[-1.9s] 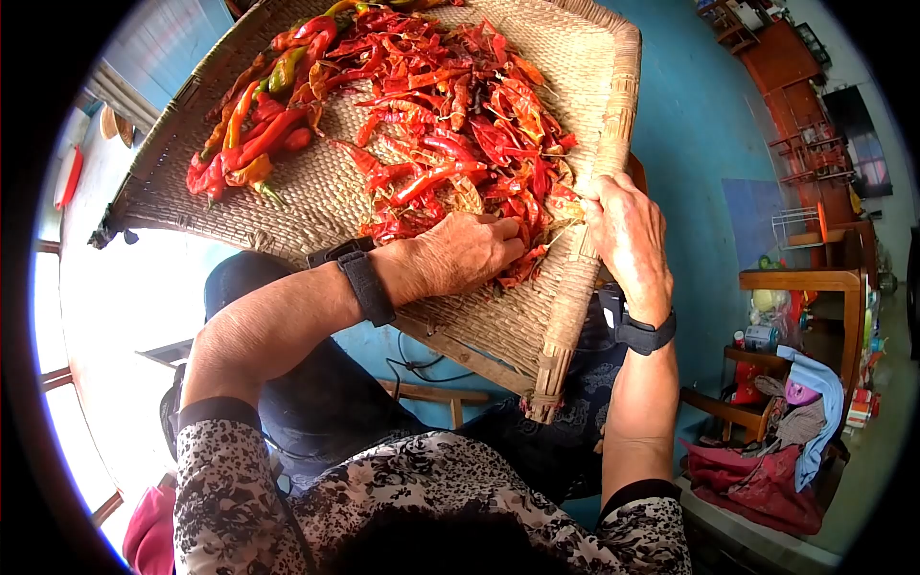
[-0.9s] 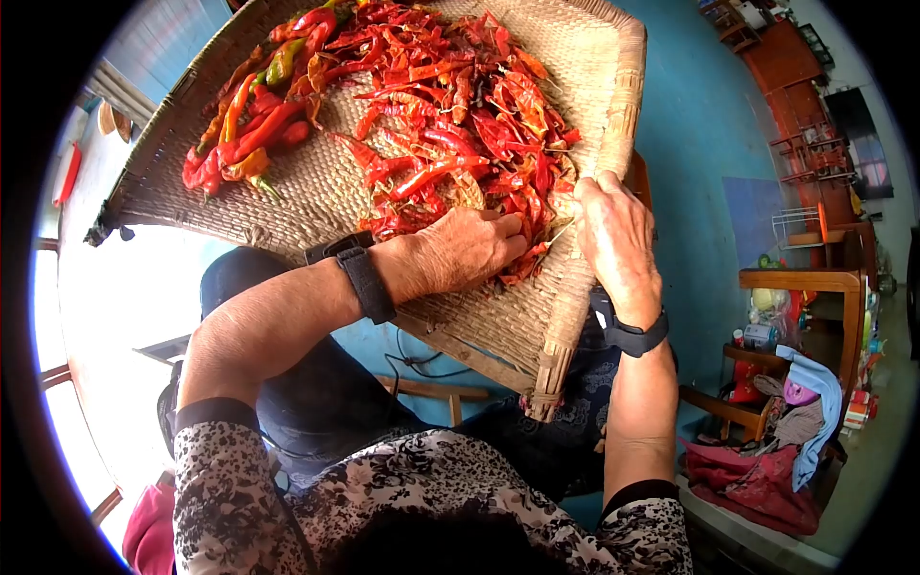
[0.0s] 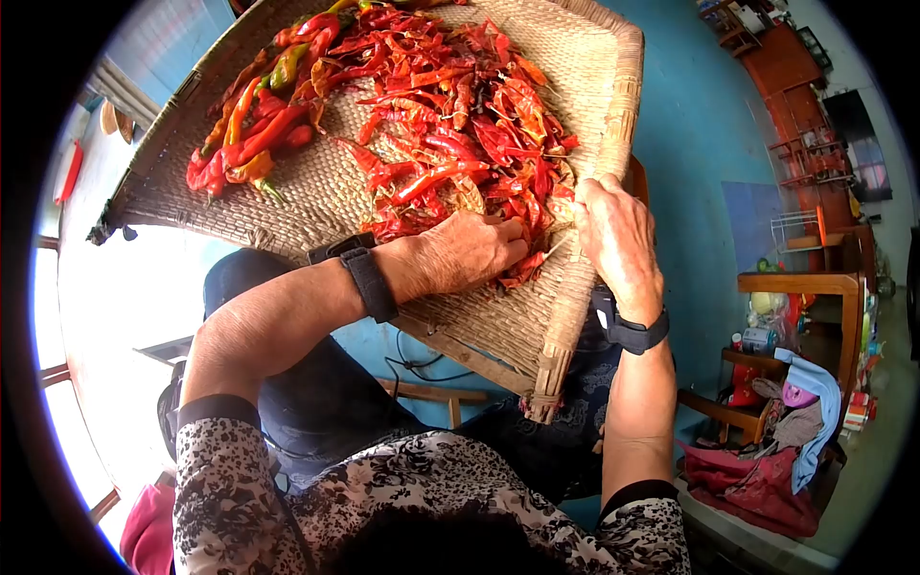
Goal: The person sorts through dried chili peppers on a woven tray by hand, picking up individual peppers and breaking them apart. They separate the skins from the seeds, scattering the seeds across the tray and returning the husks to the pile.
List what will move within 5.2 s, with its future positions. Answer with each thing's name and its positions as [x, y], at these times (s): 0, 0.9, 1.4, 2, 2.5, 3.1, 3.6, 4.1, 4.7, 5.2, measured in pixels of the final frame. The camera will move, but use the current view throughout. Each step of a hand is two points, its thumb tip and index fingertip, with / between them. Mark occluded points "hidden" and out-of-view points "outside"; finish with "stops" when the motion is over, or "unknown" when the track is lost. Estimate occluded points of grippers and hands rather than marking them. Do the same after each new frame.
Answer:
pale orange dried chili: hidden [547, 179] [594, 210] [571, 205] [660, 201] hidden hidden hidden hidden hidden
small dried red chili piece: hidden hidden hidden hidden hidden [520, 160] [671, 186] hidden hidden hidden
wrinkled orange dried chili: hidden hidden hidden hidden hidden hidden hidden [525, 204] [505, 175] [665, 159]
left hand: [502, 255]/[514, 243] [529, 209]/[520, 211] [494, 239]/[522, 225] [459, 191]/[467, 182] [491, 197]/[498, 188] [506, 171]/[523, 148] [494, 241]/[523, 223] [521, 200]/[519, 191] [524, 196]/[527, 183] [500, 192]/[499, 188]
right hand: [584, 200]/[591, 197] [541, 192]/[550, 183] [635, 185]/[651, 166] [596, 210]/[606, 206] [669, 185]/[682, 175] [513, 186]/[521, 177] [674, 189]/[688, 179] [539, 204]/[538, 174] [513, 212]/[532, 206] [670, 178]/[681, 174]

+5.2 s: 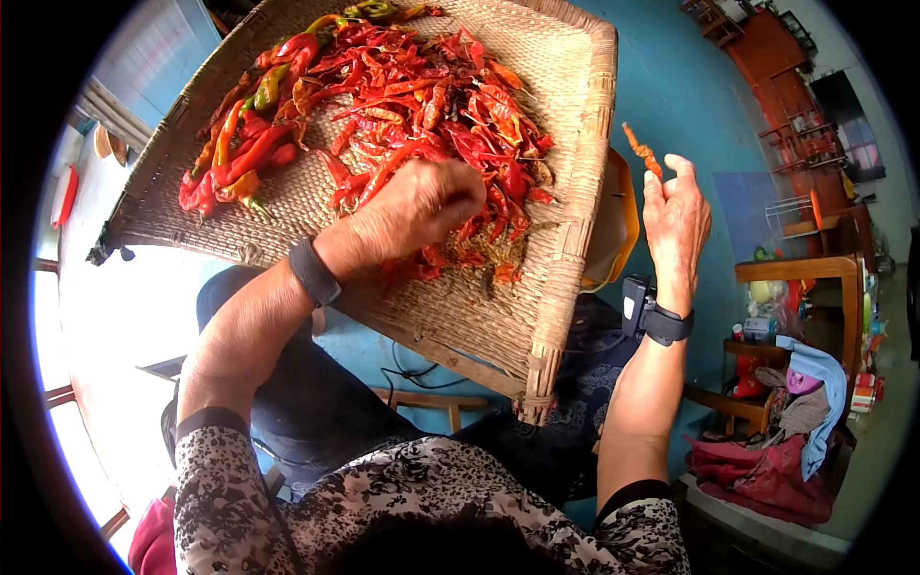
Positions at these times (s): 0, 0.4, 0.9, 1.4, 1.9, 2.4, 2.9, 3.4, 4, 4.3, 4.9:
red chili with curled stem: [515, 184] [515, 184] [515, 184] [510, 185] [491, 215] [502, 219] [493, 220] [493, 221] [498, 229] [500, 231] [494, 246]
left hand: [475, 196]/[474, 192] [433, 240]/[445, 229] [461, 237]/[467, 213] [481, 236]/[466, 220] [474, 235]/[479, 217] [476, 242]/[493, 222] [477, 239]/[488, 223] [480, 239]/[486, 224] [486, 241]/[490, 231] [487, 243]/[483, 233] [480, 255]/[482, 237]
right hand: [649, 169]/[660, 165] [548, 218]/[551, 211] [533, 214]/[539, 211] [514, 217]/[519, 213] [505, 215]/[509, 211] [488, 232]/[488, 206] [489, 227]/[494, 208] [494, 223]/[493, 208] [500, 236]/[496, 216] [501, 238]/[496, 218] [501, 242]/[497, 229]

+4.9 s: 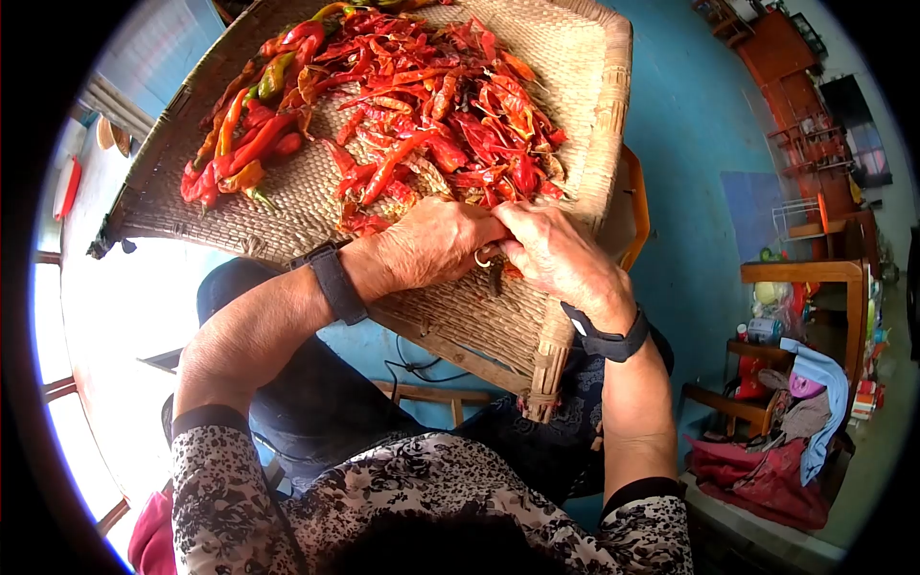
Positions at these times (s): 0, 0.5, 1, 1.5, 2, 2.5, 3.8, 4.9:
red chili with curled stem: [503, 240] [501, 249] [505, 242] [510, 201] hidden hidden hidden hidden
long smooth red chili: [391, 162] [391, 162] [391, 162] [391, 162] [391, 162] [391, 162] [391, 162] [459, 154]
dark brown chili scrap: [494, 279] [494, 279] [494, 279] [494, 279] [494, 279] [494, 279] [513, 194] hidden
left hand: [489, 250]/[491, 231] [493, 252]/[493, 240] [490, 248]/[498, 236] [504, 210]/[505, 205] [507, 228]/[506, 209] [476, 263]/[496, 250] [502, 203]/[497, 200] [469, 165]/[474, 153]
right hand: [510, 237]/[507, 223] [517, 259]/[505, 219] [514, 237]/[517, 223] [515, 211]/[515, 191] [562, 164]/[569, 165] [590, 167]/[585, 160] [507, 197]/[510, 181] [489, 199]/[502, 179]

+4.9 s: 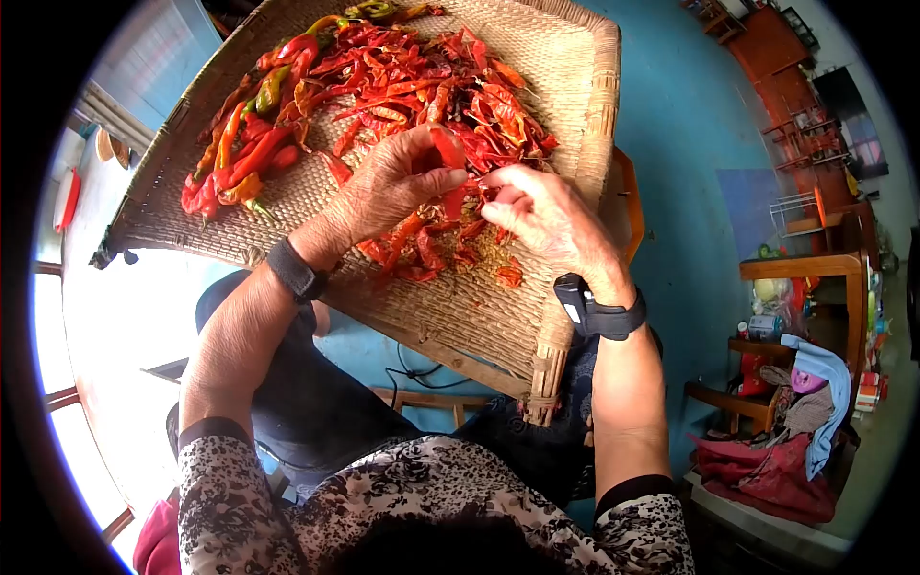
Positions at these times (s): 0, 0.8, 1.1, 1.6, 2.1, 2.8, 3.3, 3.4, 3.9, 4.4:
long smooth red chili: [451, 162] [629, 164] hidden hidden hidden hidden hidden hidden hidden hidden
slender orange dried chili: hidden hidden hidden [466, 181] [633, 167] hidden hidden hidden hidden hidden
wrinkled red dried chili: hidden hidden hidden hidden hidden hidden [460, 183] [481, 189] [486, 202] [488, 218]
left hand: [461, 173]/[465, 162] [414, 199]/[435, 189] [446, 153]/[447, 144] [461, 180]/[471, 167] [349, 171]/[364, 161] [361, 178]/[365, 171] [442, 204]/[444, 188] [456, 213]/[454, 199] [472, 236]/[471, 223] [477, 246]/[473, 226]
right hand: [482, 206]/[494, 186] [631, 179]/[645, 183] [542, 178]/[549, 156] [477, 208]/[490, 200] [634, 181]/[647, 190] [584, 171]/[590, 164] [506, 211]/[509, 189] [492, 216]/[500, 199] [486, 223]/[501, 215] [489, 229]/[516, 228]

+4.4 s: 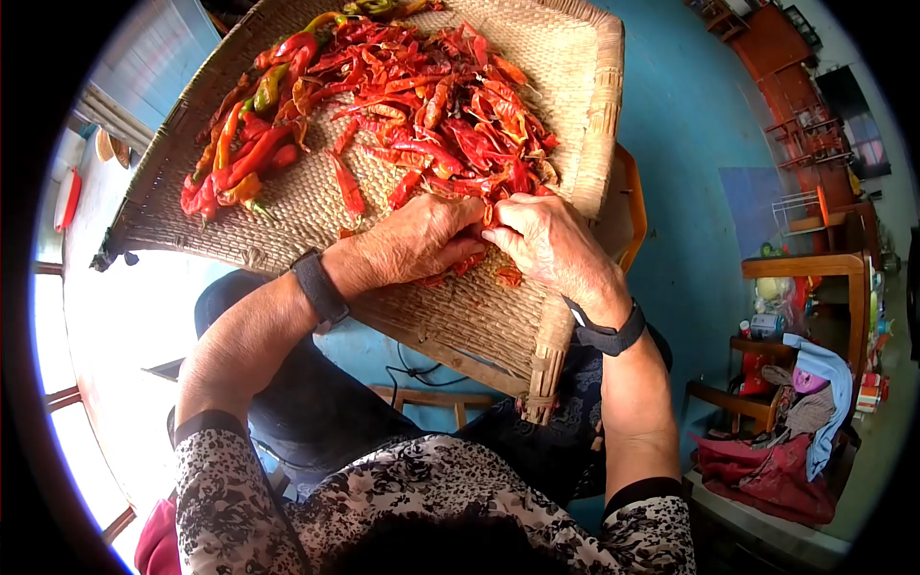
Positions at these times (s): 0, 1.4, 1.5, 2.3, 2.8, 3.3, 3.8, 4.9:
wrinkled red dried chili: [487, 217] [491, 244] stops
left hand: [476, 246]/[472, 226] [461, 258]/[466, 243] stops
right hand: [488, 229]/[516, 227] [505, 255]/[496, 232] [505, 253]/[497, 233] [507, 256]/[502, 239] [507, 263]/[498, 235] stops

